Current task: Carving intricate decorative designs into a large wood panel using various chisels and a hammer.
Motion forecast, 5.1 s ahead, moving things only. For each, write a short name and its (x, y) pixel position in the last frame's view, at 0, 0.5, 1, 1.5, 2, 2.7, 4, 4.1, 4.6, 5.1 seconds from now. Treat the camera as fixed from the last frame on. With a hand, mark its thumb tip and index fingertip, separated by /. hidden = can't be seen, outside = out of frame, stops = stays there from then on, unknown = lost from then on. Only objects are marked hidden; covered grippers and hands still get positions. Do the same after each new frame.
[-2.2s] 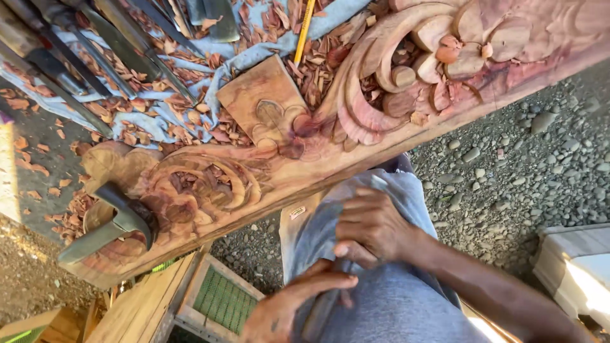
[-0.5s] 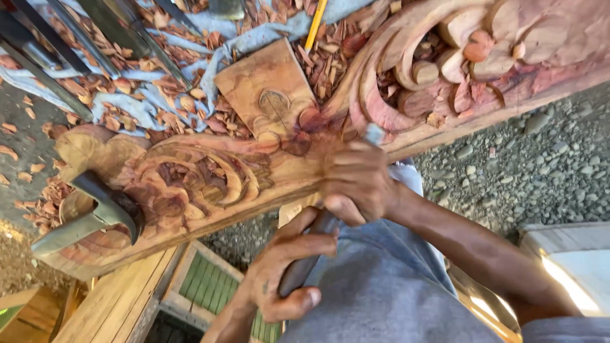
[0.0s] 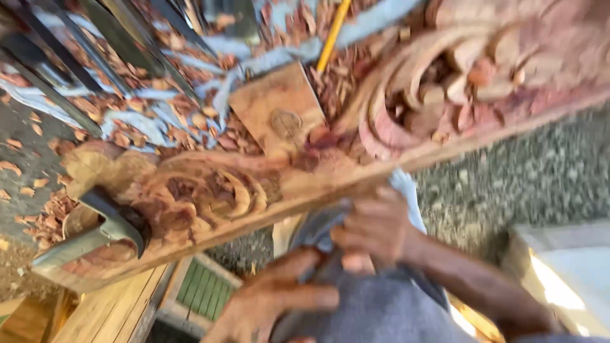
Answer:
narrow chisel with dark wooden handle: (332, 259) (336, 240) (340, 234) (338, 230) (351, 271) (340, 229) (327, 214) (319, 202) (415, 274) (502, 255)
left hand: (309, 335)/(327, 287) (332, 332)/(345, 279) (331, 309)/(350, 263) (331, 307)/(351, 260) (326, 315)/(342, 275) (336, 307)/(351, 260) (301, 284)/(332, 235) (285, 276)/(323, 228) (385, 299)/(404, 250) (396, 212)/(393, 185)
right hand: (341, 252)/(341, 233) (345, 230)/(342, 217) (335, 213)/(351, 210) (330, 212)/(347, 210) (346, 216)/(345, 218) (333, 208)/(352, 208) (333, 184)/(338, 190) (331, 174)/(329, 179) (447, 258)/(426, 261) (554, 237)/(507, 237)

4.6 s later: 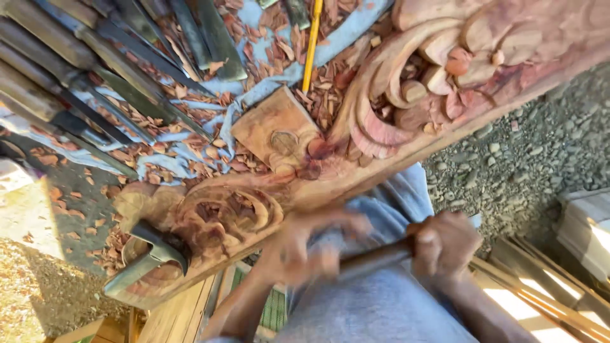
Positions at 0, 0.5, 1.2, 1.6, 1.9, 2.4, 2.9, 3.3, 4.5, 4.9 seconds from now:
narrow chisel with dark wooden handle: (396, 252) (491, 227) (432, 183) hidden hidden hidden hidden hidden hidden hidden
wide-bladed gouge with wooden handle: (213, 33) (213, 33) (213, 33) (213, 33) (213, 33) (213, 33) (213, 33) hidden hidden (116, 183)
left hand: (347, 271)/(367, 226) (381, 195)/(372, 170) (327, 239)/(323, 231) (233, 272)/(231, 266) (193, 274)/(187, 269) (184, 261)/(148, 252) (159, 258)/(126, 253) outside unknown
right hand: (421, 232)/(408, 239) (537, 202)/(497, 209) (447, 197)/(440, 183) (234, 57)/(240, 44) (227, 70)/(223, 53) (396, 115)/(418, 62) (400, 107)/(425, 50) (404, 103)/(431, 48) (407, 110)/(431, 60) (413, 155)/(416, 135)

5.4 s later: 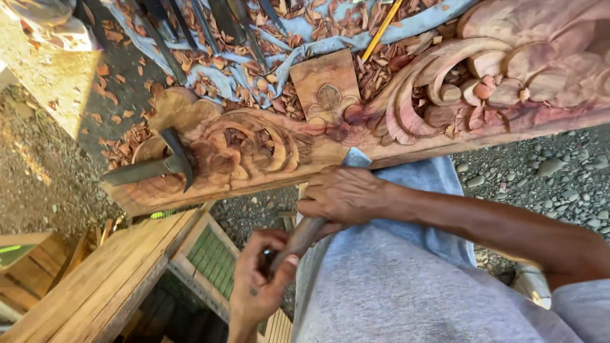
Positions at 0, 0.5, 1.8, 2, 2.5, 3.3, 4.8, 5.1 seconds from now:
wide-bladed gouge with wooden handle: (319, 214) (315, 202) (317, 203) stops
left hand: (283, 252)/(272, 245) (306, 237)/(298, 212) (302, 219)/(299, 199) (304, 218)/(301, 199) (301, 215)/(301, 198) (275, 237)/(264, 251) (304, 208)/(304, 186) (305, 212)/(305, 191)
right hand: (318, 242)/(314, 210) (322, 221)/(308, 183) (321, 211)/(307, 175) (321, 211)/(310, 175) (319, 209)/(311, 176) (325, 205)/(315, 174) (326, 205)/(312, 172) (323, 206)/(314, 168)

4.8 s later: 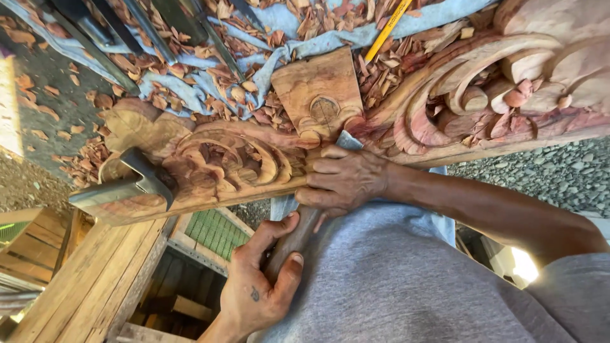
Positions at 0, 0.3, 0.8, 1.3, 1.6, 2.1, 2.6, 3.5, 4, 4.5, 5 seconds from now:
wide-bladed gouge with wooden handle: (313, 208) (312, 209) (320, 210) (312, 212) (311, 213) (320, 208) (324, 217) (312, 191) stops
left hand: (294, 259)/(292, 224) (295, 253)/(293, 223) (290, 285)/(278, 275) (285, 284)/(274, 279) (273, 281)/(268, 273) (298, 254)/(285, 229) (321, 266)/(308, 231) (294, 230)/(295, 201) (292, 240)/(289, 205) (286, 236)/(287, 199) (291, 236)/(289, 203)
right hand: (317, 232)/(299, 197) (314, 235)/(301, 194) (316, 239)/(305, 195) (320, 235)/(308, 189) (312, 235)/(304, 189) (317, 230)/(310, 190) (335, 247)/(312, 208) (307, 209)/(303, 171) (317, 219)/(296, 177) (313, 216)/(292, 181) (317, 231)/(305, 175)

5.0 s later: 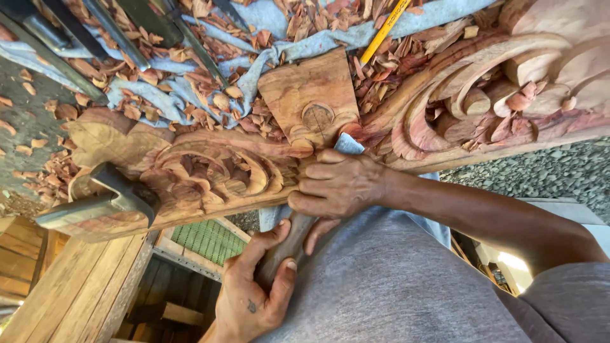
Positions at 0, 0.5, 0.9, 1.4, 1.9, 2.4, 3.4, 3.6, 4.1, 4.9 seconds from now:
wide-bladed gouge with wooden handle: (305, 217) (312, 219) (309, 214) (306, 222) (310, 218) (307, 212) (305, 215) (305, 212) (259, 251) (302, 227)
left hand: (288, 262)/(283, 227) (297, 262)/(287, 230) (274, 307)/(264, 295) (295, 274)/(286, 232) (297, 258)/(291, 225) (290, 265)/(287, 226) (260, 294)/(258, 288) (273, 285)/(262, 283) (246, 308)/(241, 269) (288, 280)/(282, 242)
right hand: (313, 252)/(297, 197) (312, 253)/(308, 199) (311, 251)/(311, 195) (317, 251)/(294, 205) (310, 249)/(309, 195) (312, 246)/(297, 195) (298, 202)/(303, 189) (298, 195)/(305, 187) (290, 238)/(287, 207) (352, 189)/(355, 155)

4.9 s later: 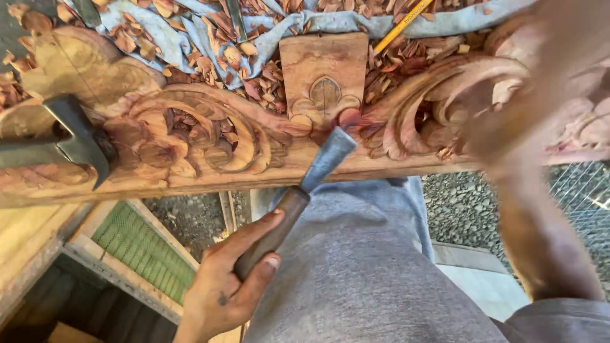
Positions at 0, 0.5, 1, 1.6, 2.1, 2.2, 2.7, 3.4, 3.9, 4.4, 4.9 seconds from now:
wide-bladed gouge with wooden handle: (297, 197) (302, 191) (303, 192) (305, 177) (323, 172) (312, 168) (302, 182) (295, 188) (293, 187) (289, 190) (289, 181)
left hand: (273, 256)/(272, 212) (281, 242)/(279, 203) (288, 234)/(287, 200) (285, 226)/(282, 189) (307, 212)/(300, 179) (296, 221)/(290, 186) (286, 222)/(286, 189) (280, 247)/(276, 209) (276, 239)/(274, 207) (273, 234)/(273, 201) (272, 231)/(274, 196)
right hand: (369, 152)/(386, 109) (305, 222)/(296, 171) (306, 224)/(308, 167) (304, 217)/(311, 162) (314, 161)/(322, 153) (306, 164)/(316, 151) (299, 190)/(317, 162) (296, 221)/(298, 173) (286, 180)/(301, 171) (287, 175)/(303, 166) (289, 170)/(304, 162)

